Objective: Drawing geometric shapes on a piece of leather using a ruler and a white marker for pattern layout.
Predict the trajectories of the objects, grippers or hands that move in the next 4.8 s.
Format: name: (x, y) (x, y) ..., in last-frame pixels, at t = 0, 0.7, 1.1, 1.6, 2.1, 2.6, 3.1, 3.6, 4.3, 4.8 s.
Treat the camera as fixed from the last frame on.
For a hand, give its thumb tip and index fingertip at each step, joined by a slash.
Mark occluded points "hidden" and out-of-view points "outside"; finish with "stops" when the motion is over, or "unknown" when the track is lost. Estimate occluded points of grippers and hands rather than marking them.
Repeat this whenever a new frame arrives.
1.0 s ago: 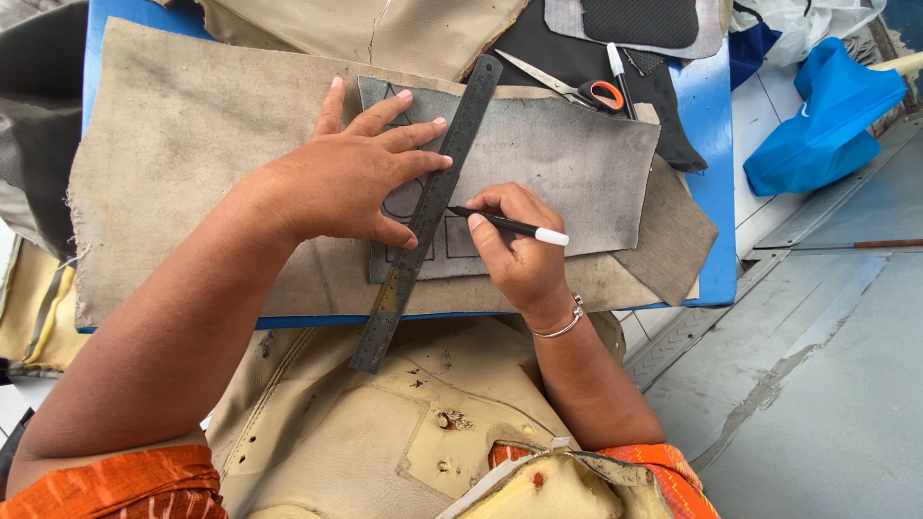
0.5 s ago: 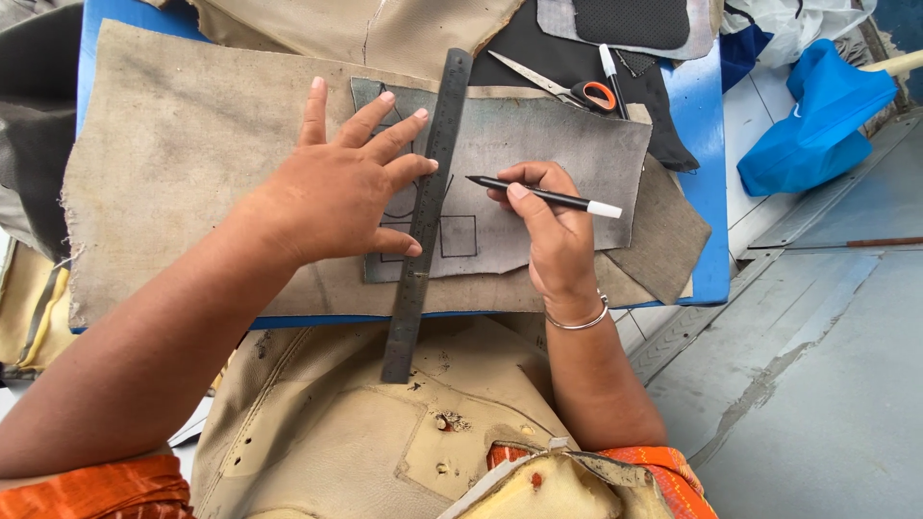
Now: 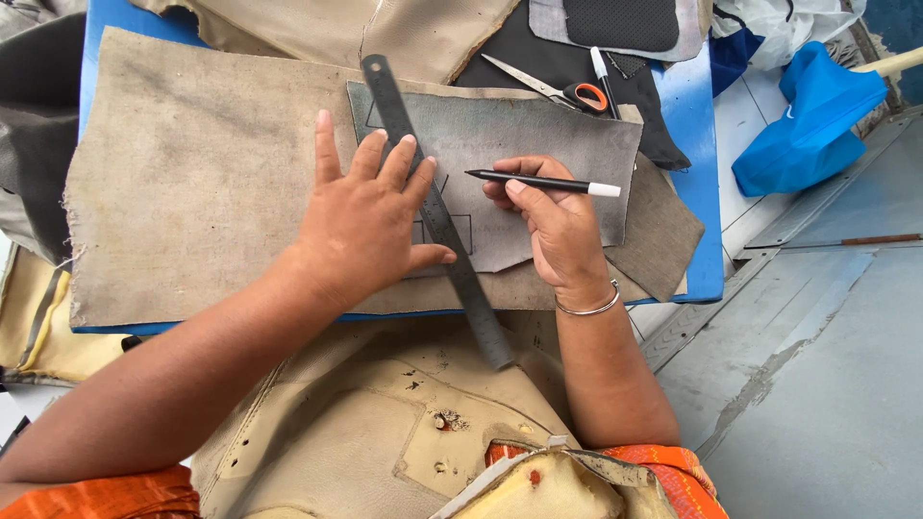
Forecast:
dark metal ruler: (436, 213) (448, 198) (449, 199) (449, 199) (449, 198) (449, 199) (449, 199) (412, 220) (402, 217) (395, 216)
black marker with white cap: (544, 182) (533, 183) (518, 195) (514, 195) (512, 194) (519, 208) (532, 217) (508, 245) (500, 237) (493, 243)
left hand: (454, 260)/(431, 158) (468, 234)/(430, 162) (464, 236)/(432, 161) (463, 236)/(431, 164) (460, 238)/(432, 168) (463, 234)/(430, 164) (462, 236)/(429, 164) (427, 230)/(384, 201) (444, 274)/(460, 264) (435, 266)/(441, 266)
right hand: (510, 186)/(500, 169) (498, 185)/(501, 173) (497, 194)/(488, 179) (494, 195)/(486, 180) (492, 194)/(483, 180) (498, 209)/(489, 198) (512, 217)/(503, 208) (495, 270)/(482, 232) (491, 255)/(474, 223) (483, 256)/(468, 230)

